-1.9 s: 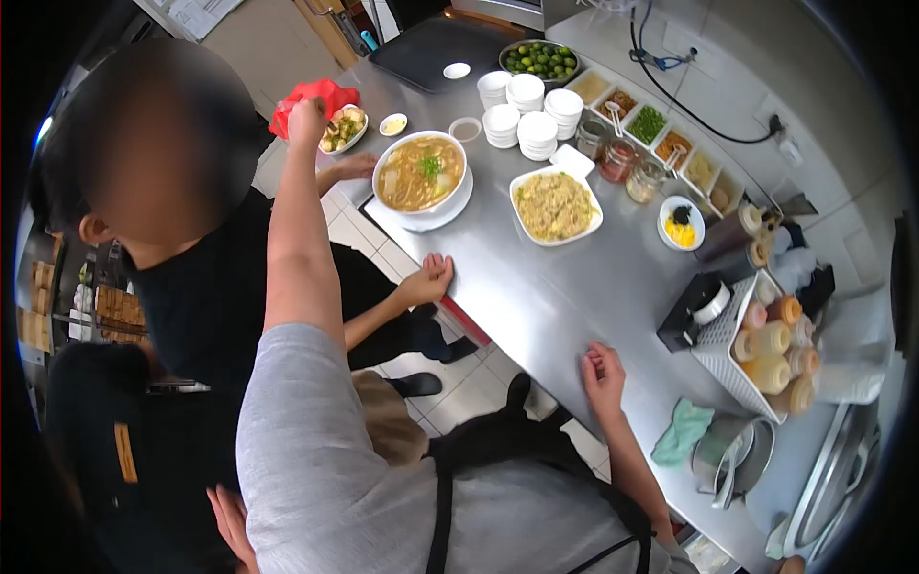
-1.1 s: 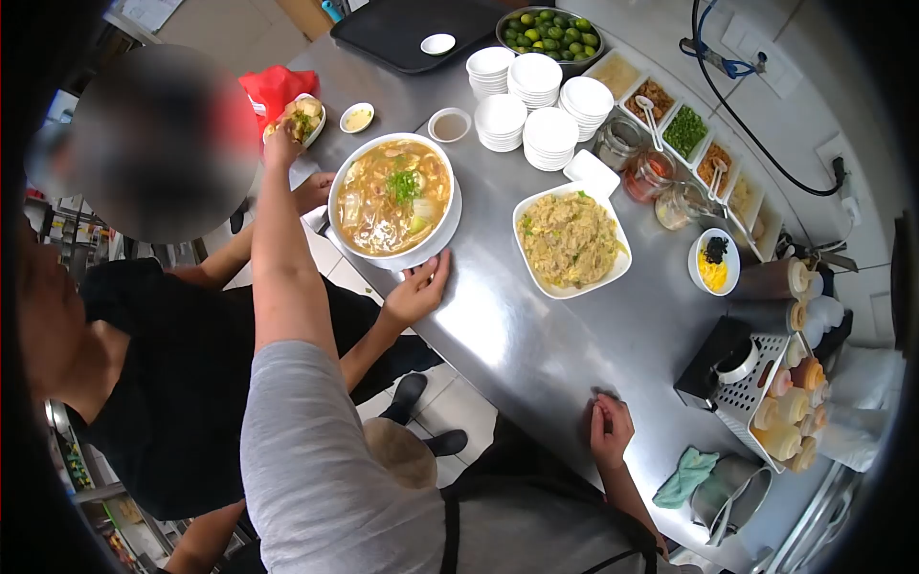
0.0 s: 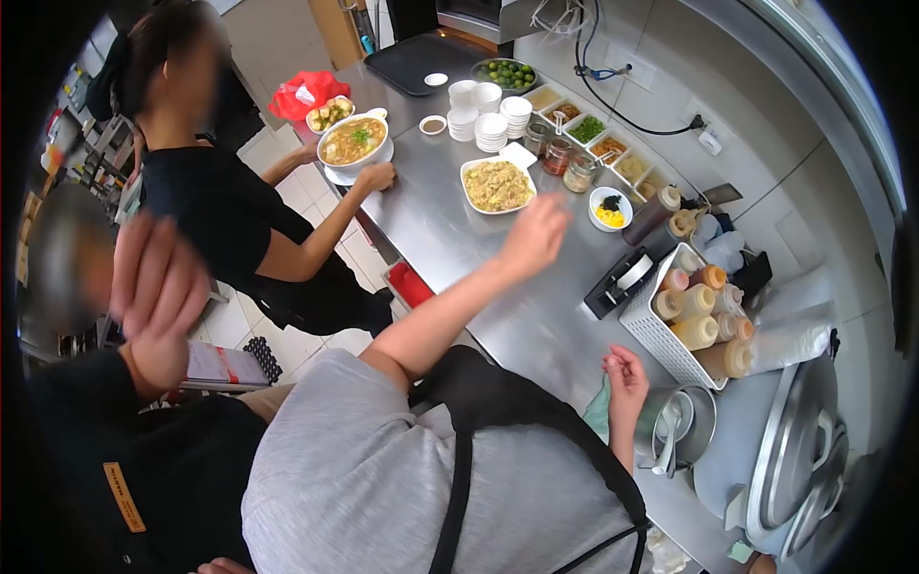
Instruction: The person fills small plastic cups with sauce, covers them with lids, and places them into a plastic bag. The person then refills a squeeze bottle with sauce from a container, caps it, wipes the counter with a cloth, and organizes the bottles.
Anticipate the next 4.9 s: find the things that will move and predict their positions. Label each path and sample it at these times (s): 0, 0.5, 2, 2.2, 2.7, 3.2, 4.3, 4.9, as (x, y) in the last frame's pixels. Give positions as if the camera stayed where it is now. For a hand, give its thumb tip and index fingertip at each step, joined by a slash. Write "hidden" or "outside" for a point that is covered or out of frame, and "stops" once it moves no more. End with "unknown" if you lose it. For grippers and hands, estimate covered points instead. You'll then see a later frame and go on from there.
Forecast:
left hand: (561, 230)/(567, 219) (576, 321)/(585, 313) (611, 140)/(610, 131) (654, 202)/(657, 194) (608, 189)/(610, 188) (616, 199)/(619, 197) (587, 198)/(589, 196) (595, 203)/(597, 201)
right hand: (609, 361)/(613, 348) (616, 399)/(619, 390) (714, 267)/(717, 258) (742, 226)/(747, 226) (711, 228)/(718, 215) (723, 233)/(730, 216) (729, 265)/(739, 255) (740, 242)/(751, 238)

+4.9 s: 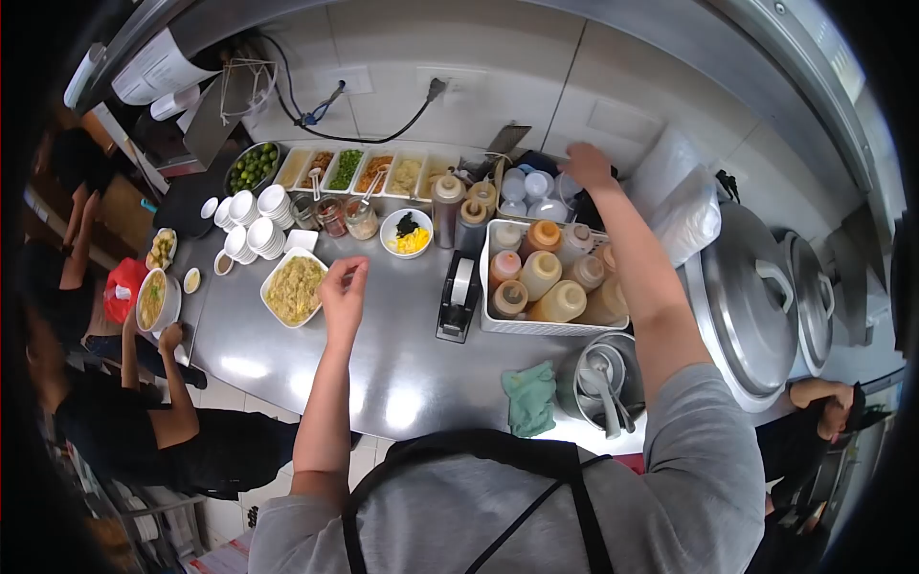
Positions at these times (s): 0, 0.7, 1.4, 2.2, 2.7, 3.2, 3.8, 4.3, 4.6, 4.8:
squeeze bottle of dark sauce: (508, 298) (508, 298) (508, 298) (508, 298) (508, 298) (508, 298) (508, 298) (513, 290) (568, 253) (545, 288)
small clear plastic cup: hidden hidden hidden hidden (638, 153) (624, 169) (504, 230) (436, 315) (430, 322) (425, 328)
stack of clear plastic cups: (569, 182) (551, 158) (541, 169) (538, 174) (546, 147) (557, 177) hidden hidden hidden hidden
left hand: (366, 266)/(368, 261) (549, 154)/(547, 140) (544, 158)/(544, 143) (540, 161)/(547, 154) (553, 144)/(557, 132) (551, 167)/(563, 155) (467, 209)/(485, 195) (411, 316)/(417, 311) (414, 339)/(416, 332) (416, 354)/(416, 348)
right hand: (557, 170)/(568, 155) (569, 169)/(562, 140) (564, 172)/(561, 145) (558, 184)/(555, 152) (630, 166)/(640, 142) (620, 176)/(626, 153) (505, 257)/(521, 233) (514, 312)/(517, 272) (562, 280)/(590, 222) (518, 314)/(550, 237)

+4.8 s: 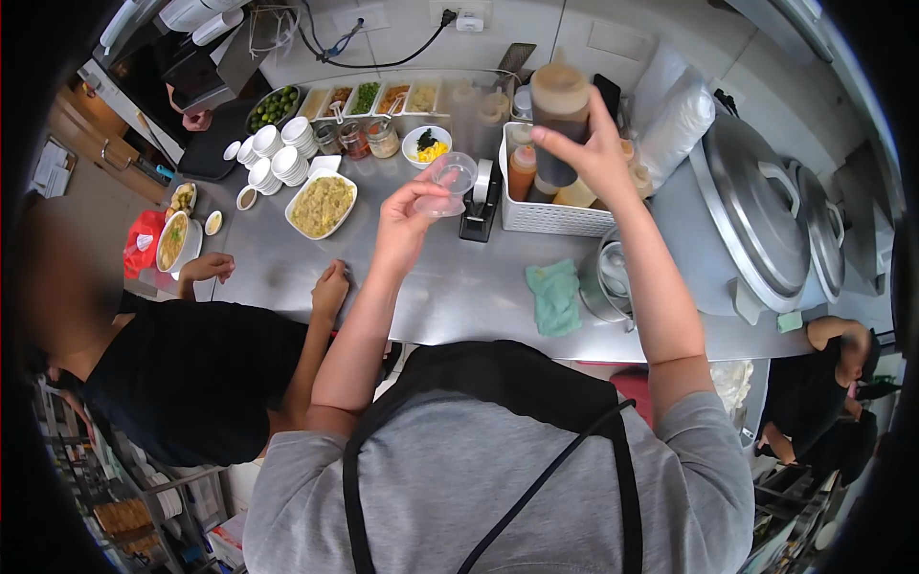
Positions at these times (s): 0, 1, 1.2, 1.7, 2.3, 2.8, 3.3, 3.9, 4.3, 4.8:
squeeze bottle of dark sauce: (559, 126) (556, 122) (555, 121) (553, 124) (516, 162) (532, 187) hidden hidden hidden hidden
small clear plastic cup: (454, 174) (468, 184) (469, 186) (470, 186) (446, 185) (432, 197) (448, 192) (435, 135) stops
clear round plastic lid: (432, 198) (452, 204) (453, 204) (452, 208) (441, 212) (435, 221) (445, 215) (415, 176) stops
left hand: (445, 202)/(445, 193) (457, 210)/(459, 195) (458, 212)/(459, 197) (458, 214)/(460, 197) (437, 214)/(436, 200) (425, 226)/(427, 214) (437, 218)/(440, 208) (299, 94)/(298, 95) (318, 104)/(313, 99) (303, 92)/(298, 85)
right hand: (538, 135)/(557, 81) (543, 141)/(515, 125) (541, 140)/(515, 128) (553, 137)/(514, 127) (511, 178)/(505, 129) (516, 188)/(532, 183) (456, 221)/(454, 149) (432, 157)/(448, 104) stops

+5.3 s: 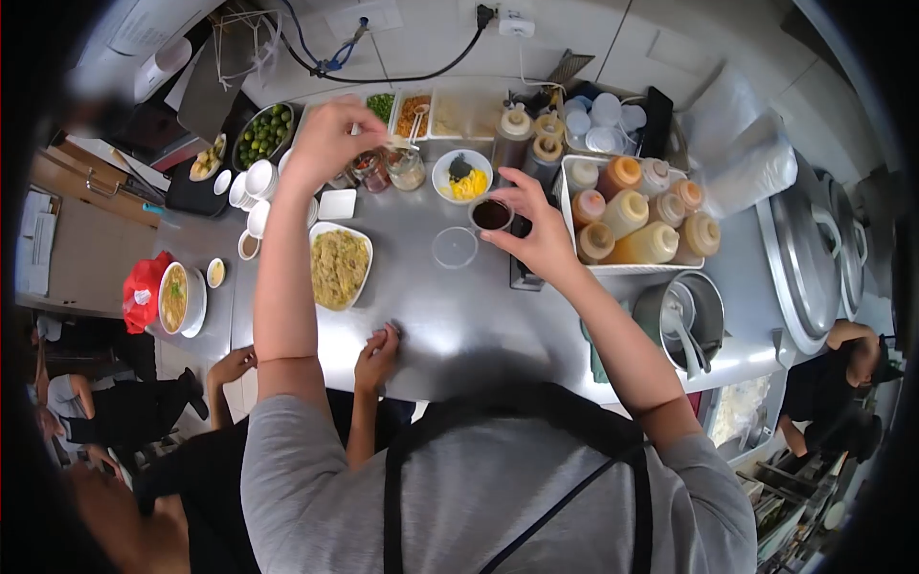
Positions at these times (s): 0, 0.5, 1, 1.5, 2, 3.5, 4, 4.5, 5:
small clear plastic cup: (491, 215) (528, 249) (573, 261) (584, 268) (607, 259) (754, 243) (739, 211) (610, 182) (483, 193)
clear round plastic lid: (455, 247) (455, 247) (538, 236) (575, 253) (602, 245) (753, 237) (734, 200) hidden hidden
clear plastic bag: hidden hidden hidden hidden hidden (781, 117) (741, 152) (623, 201) (514, 247)
small condiment spoon: (398, 143) (514, 221) hidden hidden hidden hidden hidden hidden hidden
left hand: (376, 140)/(378, 131) (513, 221)/(533, 208) (540, 253)/(547, 233) (582, 265)/(579, 243) (607, 251)/(602, 244) (796, 27)/(791, 22) (743, 16)/outside (661, 277)/(667, 267) (445, 202)/(410, 163)
right hand: (488, 237)/(507, 172) (521, 271)/(546, 203) (559, 278)/(592, 220) (587, 249)/(582, 254) (609, 243)/(606, 245) (764, 253)/(764, 244) (760, 209)/(752, 176) (607, 171)/(595, 162) (483, 205)/(466, 178)

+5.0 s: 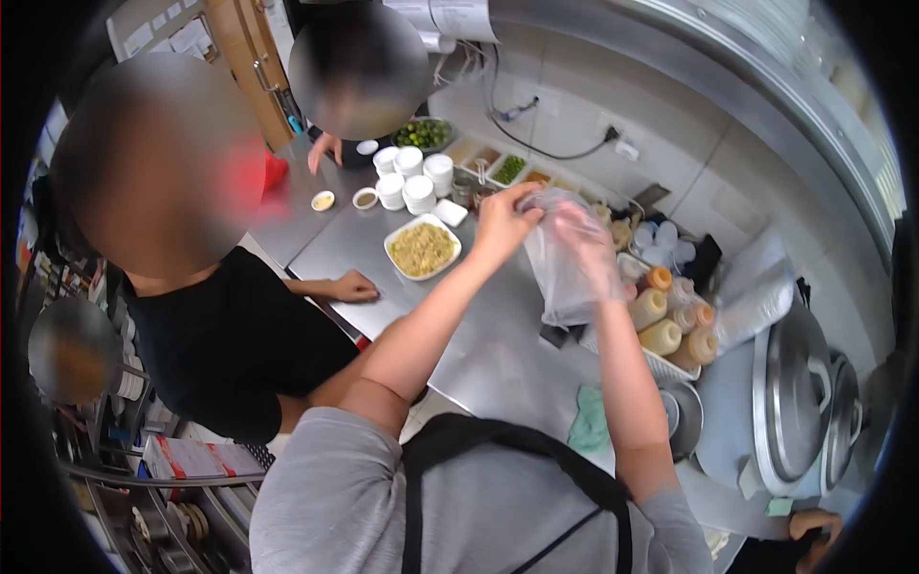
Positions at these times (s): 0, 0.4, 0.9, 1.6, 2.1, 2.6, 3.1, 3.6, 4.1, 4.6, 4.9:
green cloth: (587, 419) (587, 419) (587, 419) (587, 419) (587, 419) (587, 419) (586, 423) (534, 364) (589, 428) (584, 433) (554, 330)
black tape dispenser: (561, 329) (561, 329) (561, 329) (561, 329) (561, 329) (561, 329) (561, 329) (561, 329) (561, 329) (544, 314) (499, 323)
clear plastic bag: (567, 258) (349, 122) (294, 87) (286, 74) hidden hidden hidden hidden hidden hidden hidden
left hand: (542, 212)/(536, 181) (314, 137)/(307, 139) (292, 111)/(295, 111) (313, 70)/(311, 69) (326, 84)/(321, 90) (332, 26)/(327, 30) (523, 250)/(523, 241) (525, 366)/(529, 362) (558, 347)/(542, 310) (529, 329)/(521, 310) (476, 340)/(467, 324)
right hand: (562, 222)/(559, 208) (665, 330)/(663, 316) (729, 408)/(727, 404) (734, 460)/(735, 458) (730, 429)/(733, 426) (633, 404)/(638, 387) (587, 431)/(589, 417) (504, 393)/(517, 364) (580, 452)/(589, 428) (562, 446)/(582, 423) (530, 351)/(545, 326)

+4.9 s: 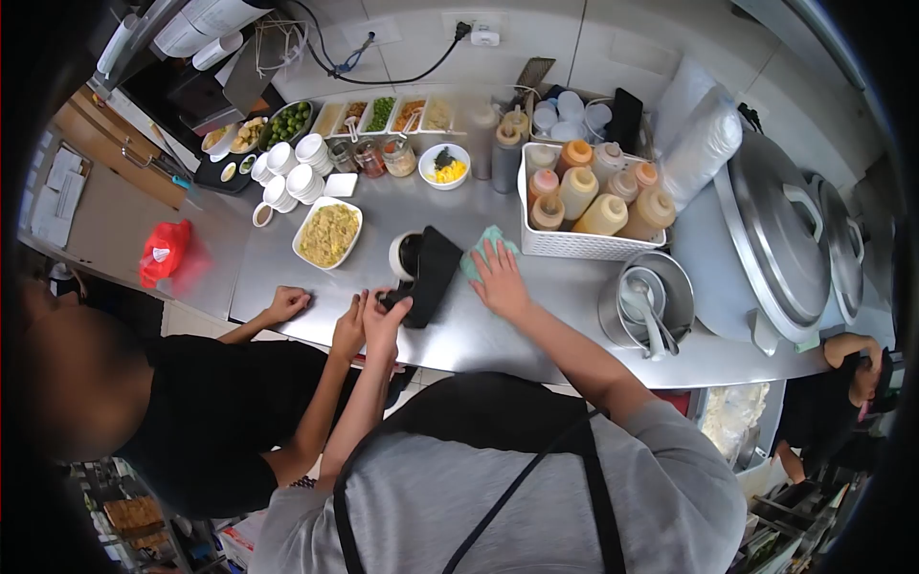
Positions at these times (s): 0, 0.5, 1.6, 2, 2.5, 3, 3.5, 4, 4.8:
green cloth: (488, 253) (449, 235) (574, 302) stops
black tape dispenser: (422, 274) (411, 272) (500, 216) (502, 207) stops
translucent white squeeze bottle: (606, 159) (606, 159) (605, 158) (637, 118) (611, 159) (608, 160) (608, 160) hidden hidden
tan-capped translucent squeeze bottle: (620, 185) (620, 185) (620, 185) (620, 185) (620, 185) (620, 185) (620, 185) (625, 186) (642, 162)
left hand: (408, 302)/(393, 289) (391, 307)/(378, 293) (495, 253)/(472, 224) (456, 256)/(441, 238) (562, 209)/(561, 171) (573, 214)/(590, 190) (576, 208)/(593, 184) (601, 227)/(608, 193) (602, 228)/(609, 191)
right hand: (474, 283)/(477, 252) (436, 270)/(436, 246) (604, 179)/(594, 148) (637, 105)/(644, 88) (637, 153)/(631, 134) (643, 159)/(639, 151) (651, 153)/(640, 141) (627, 209)/(606, 176) (664, 168)/(646, 130)

